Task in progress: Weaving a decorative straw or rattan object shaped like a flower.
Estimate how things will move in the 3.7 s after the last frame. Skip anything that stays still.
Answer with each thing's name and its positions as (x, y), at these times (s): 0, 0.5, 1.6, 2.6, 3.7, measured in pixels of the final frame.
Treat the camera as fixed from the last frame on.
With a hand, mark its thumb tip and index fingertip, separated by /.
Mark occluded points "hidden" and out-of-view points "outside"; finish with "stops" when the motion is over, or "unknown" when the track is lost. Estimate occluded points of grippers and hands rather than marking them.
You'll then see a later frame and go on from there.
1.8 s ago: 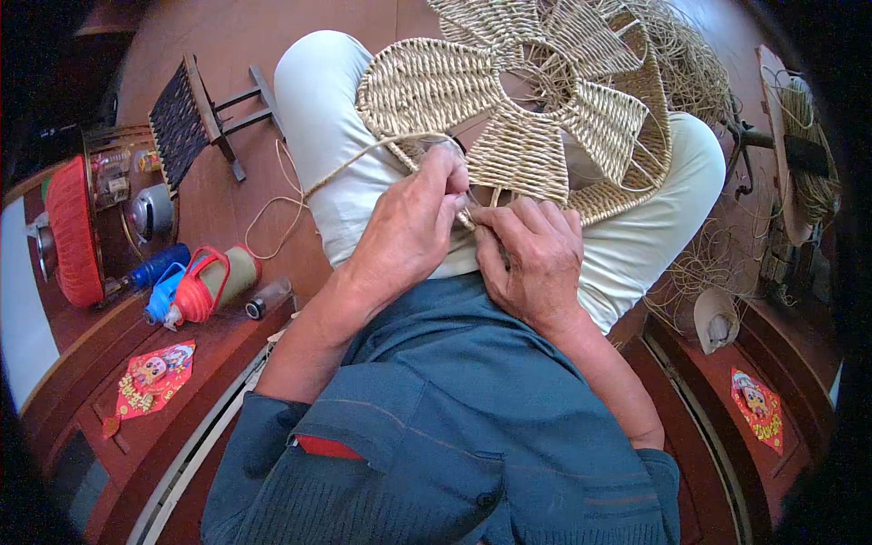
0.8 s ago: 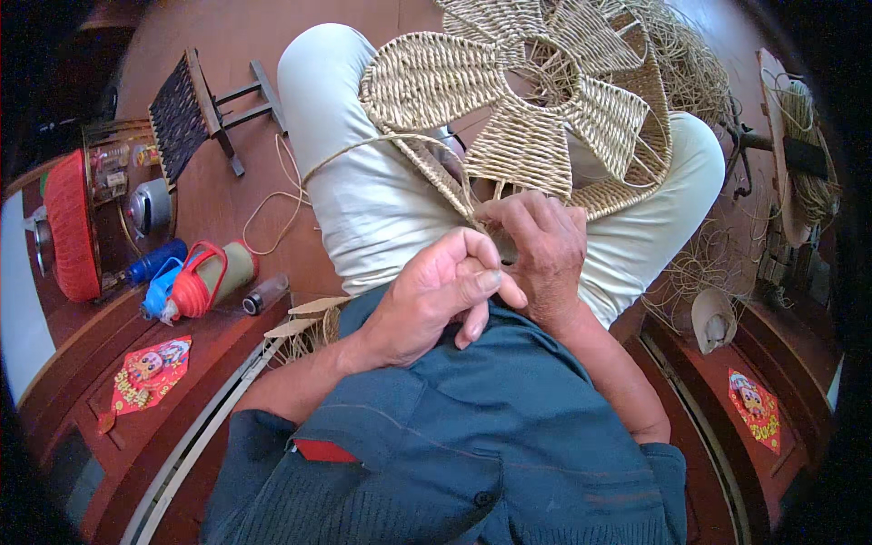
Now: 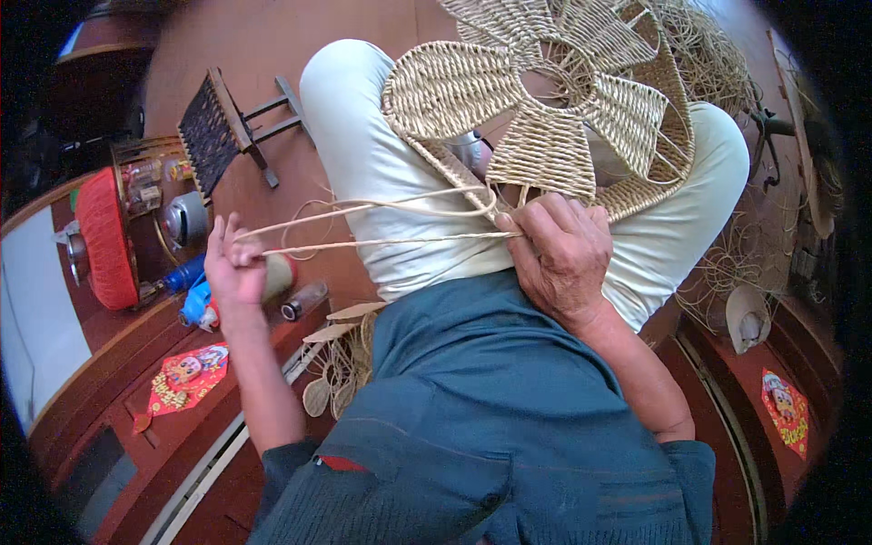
long straw weaving cord: (347, 244) (312, 245) (279, 225) (391, 274) (417, 216)
left hand: (218, 222)/(230, 221) (172, 235)/(171, 234) (139, 208)/(128, 213) (428, 304)/(438, 295) (497, 215)/(499, 204)
right hand: (503, 223)/(524, 232) (519, 221)/(528, 222) (531, 220)/(538, 224) (529, 195)/(550, 205) (554, 160)/(547, 186)

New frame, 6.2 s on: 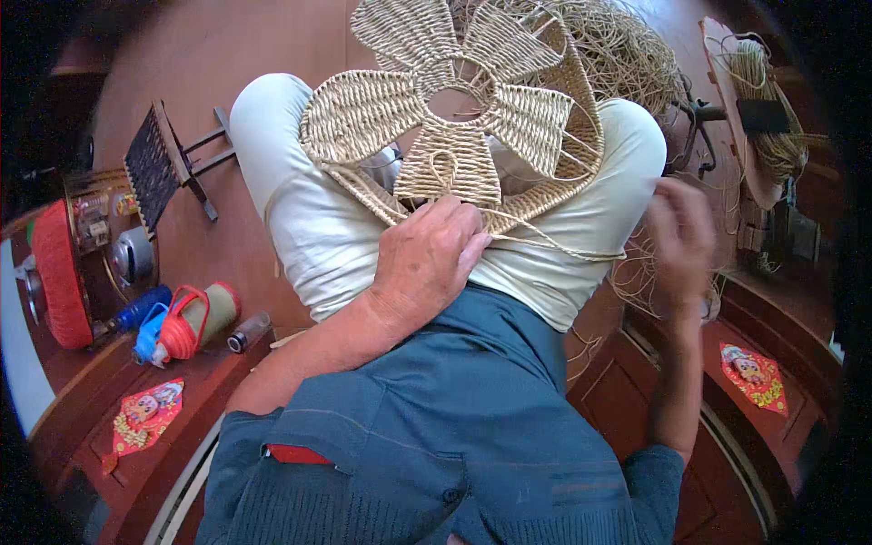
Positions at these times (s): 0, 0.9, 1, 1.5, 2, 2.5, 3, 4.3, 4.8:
long straw weaving cord: (565, 249) (600, 291) (575, 252) (652, 273) (539, 245) (610, 205) (605, 218) (313, 219) (356, 202)
left hand: (484, 240)/(470, 236) (486, 239)/(470, 232) (491, 238)/(473, 234) (491, 237)/(473, 234) (491, 236)/(473, 233) (487, 233)/(474, 226) (478, 227)/(479, 210) (89, 236)/(95, 233) (229, 202)/(238, 201)
right hand: (661, 208)/(662, 187) (755, 234)/(755, 222) (647, 226)/(652, 213) (744, 224)/(738, 223) (559, 255)/(562, 246) (516, 198)/(517, 187) (501, 222)/(483, 191) (497, 227)/(509, 226) (503, 230)/(515, 228)

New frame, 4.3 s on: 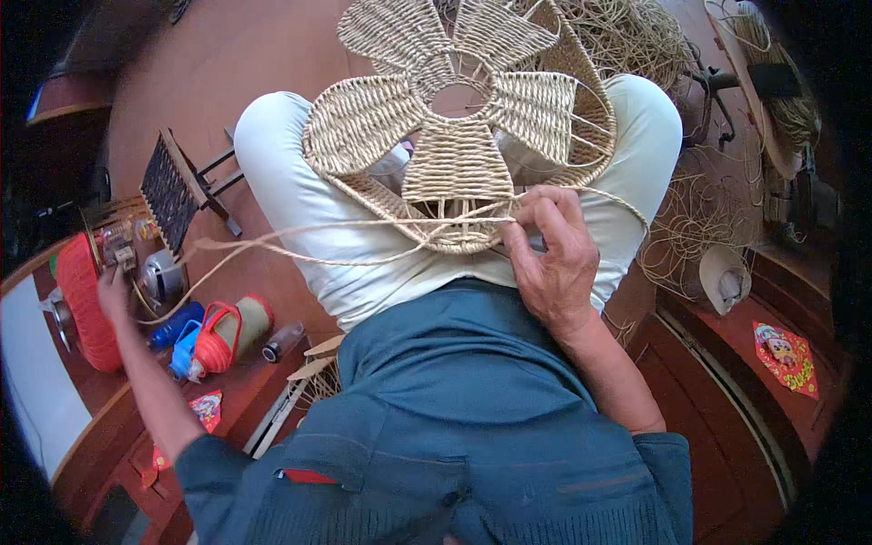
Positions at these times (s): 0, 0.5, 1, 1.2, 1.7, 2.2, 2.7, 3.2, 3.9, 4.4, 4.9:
woven flower-shaped straw basket: (459, 112) (473, 111) (492, 115) (465, 113) (470, 112) (466, 111) stops
long straw weaving cord: (327, 228) (368, 208) (272, 125) (427, 154) (323, 62) (490, 112) (498, 227) (424, 200) (477, 164) (475, 164) (380, 232)
left hand: (104, 266)/(110, 262) (240, 220)/(249, 217) unknown
right hand: (514, 222)/(526, 220) (521, 224)/(533, 222) (498, 222)/(517, 211) (516, 224)/(534, 218) (509, 223)/(519, 218) (519, 226)/(516, 216) (521, 234)/(516, 217) (477, 251)/(466, 225) (463, 252)/(461, 227) stops

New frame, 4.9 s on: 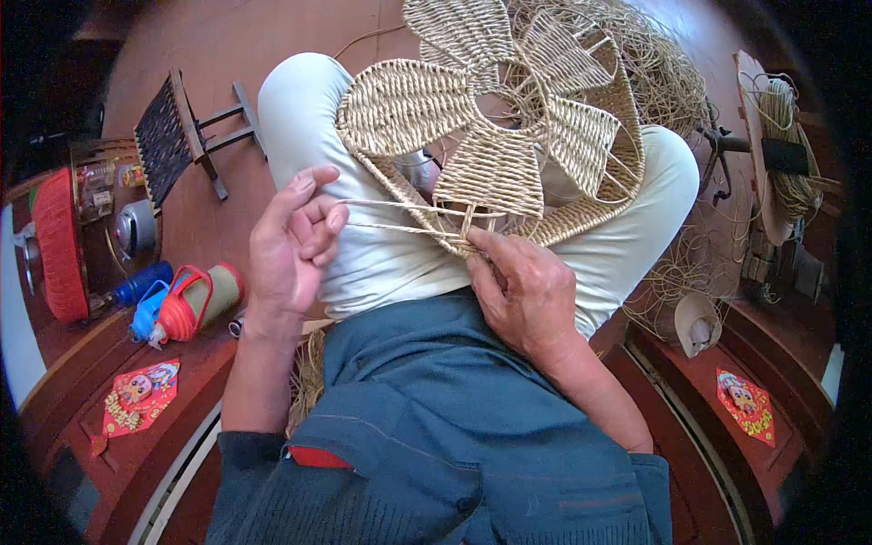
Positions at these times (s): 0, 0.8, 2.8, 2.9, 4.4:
long straw weaving cord: (395, 228) (349, 230) (402, 230) (410, 227) (264, 219)
left hand: (292, 180)/(326, 173) (236, 162)/(243, 186) (234, 155)/(233, 146) (233, 154)/(225, 136) (90, 222)/(87, 219)
right hand: (476, 259)/(475, 235) (539, 175)/(551, 155) (805, 241)/(798, 238) (767, 220)/(758, 219) (631, 207)/(631, 186)

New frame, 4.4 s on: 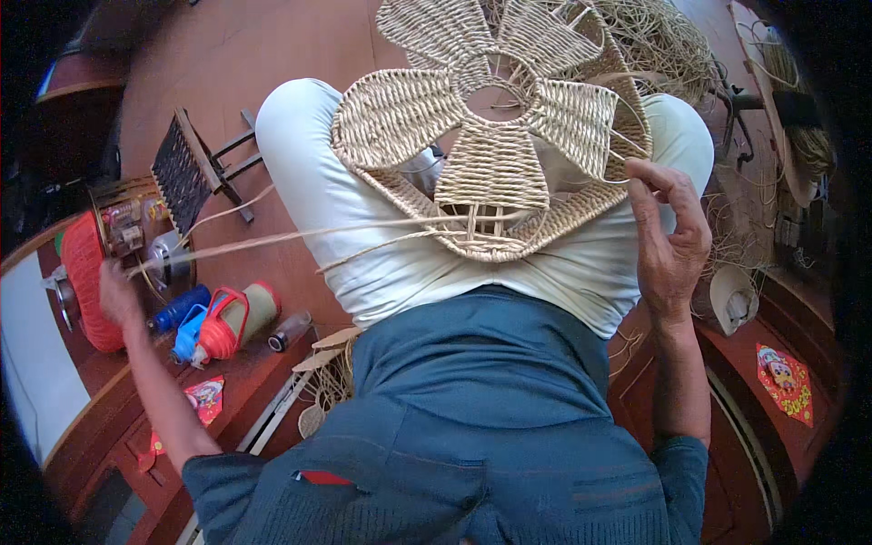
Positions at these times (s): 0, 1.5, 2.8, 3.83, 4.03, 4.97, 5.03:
long straw weaving cord: (286, 237) (429, 256) (439, 222) (293, 282) (272, 278) (299, 271) (306, 254)
left hand: (116, 262)/(113, 260) (401, 258)/(396, 264) (425, 224)/(440, 224) (115, 286)/(143, 299) (64, 320)/(75, 307) (123, 262)/(126, 267) (144, 241)/(142, 247)
right hand: (637, 184)/(634, 162) (467, 260)/(466, 233) (460, 230)/(469, 225) (477, 243)/(473, 224) (454, 235)/(446, 211) (828, 267)/(825, 267) (821, 274)/(820, 266)

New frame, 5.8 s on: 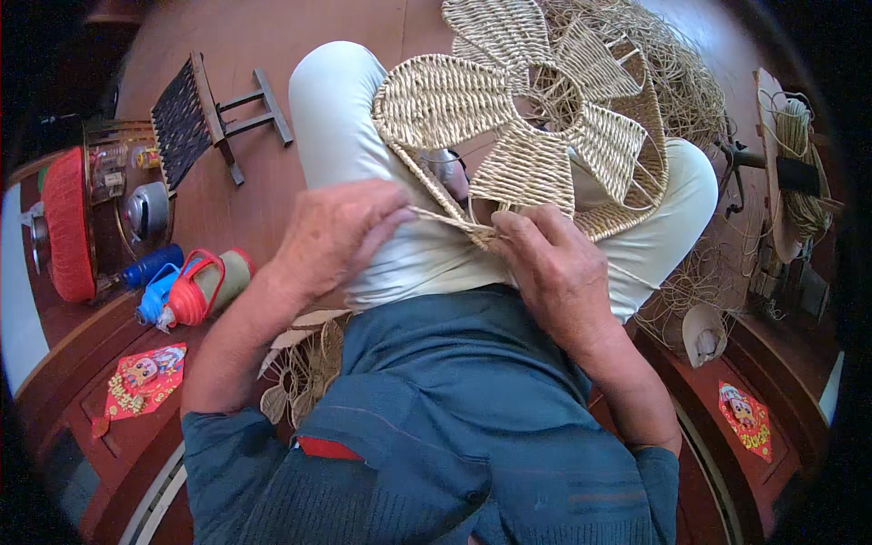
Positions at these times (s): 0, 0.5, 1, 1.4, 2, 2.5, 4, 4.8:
long straw weaving cord: (439, 218) (406, 197) (322, 134) (354, 188) (309, 191) (348, 172) (574, 211) (408, 195)
left hand: (401, 216)/(398, 205) (349, 185)/(372, 163) (186, 64)/(207, 36) (276, 123)/(292, 101) (452, 230)/(465, 172) (459, 206)/(464, 161) (508, 225)/(502, 219) (506, 261)/(506, 240)
right hand: (502, 248)/(506, 226) (491, 225)/(494, 210) (481, 214)/(488, 198) (485, 209)/(491, 193) (459, 216)/(478, 198) (471, 223)/(480, 199) (591, 240)/(597, 226) (532, 229)/(553, 162)

